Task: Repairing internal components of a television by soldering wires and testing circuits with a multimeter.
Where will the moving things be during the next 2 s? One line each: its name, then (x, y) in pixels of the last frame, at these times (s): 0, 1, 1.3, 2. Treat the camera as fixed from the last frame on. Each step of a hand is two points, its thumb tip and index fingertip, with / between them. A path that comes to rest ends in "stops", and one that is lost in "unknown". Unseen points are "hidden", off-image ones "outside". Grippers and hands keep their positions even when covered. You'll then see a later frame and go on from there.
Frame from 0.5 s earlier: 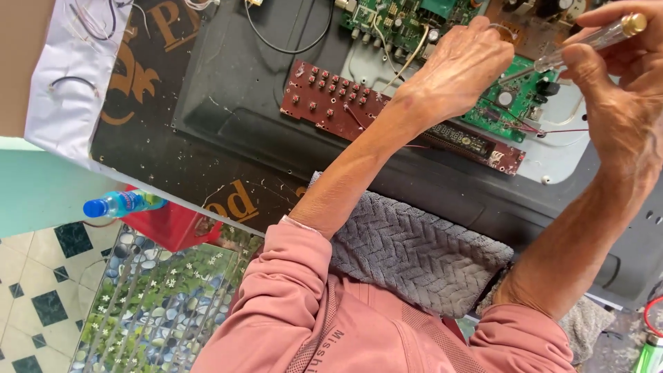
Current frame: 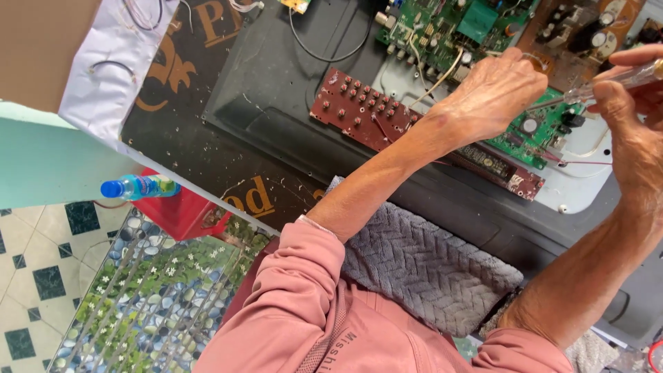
clear-handled tester screwdriver: (590, 91) outside outside outside
left hand: (502, 90)/(521, 97) (490, 87)/(506, 103) (496, 89)/(495, 101) (523, 122)/(516, 116)
right hand: (595, 83)/(612, 61) outside outside outside

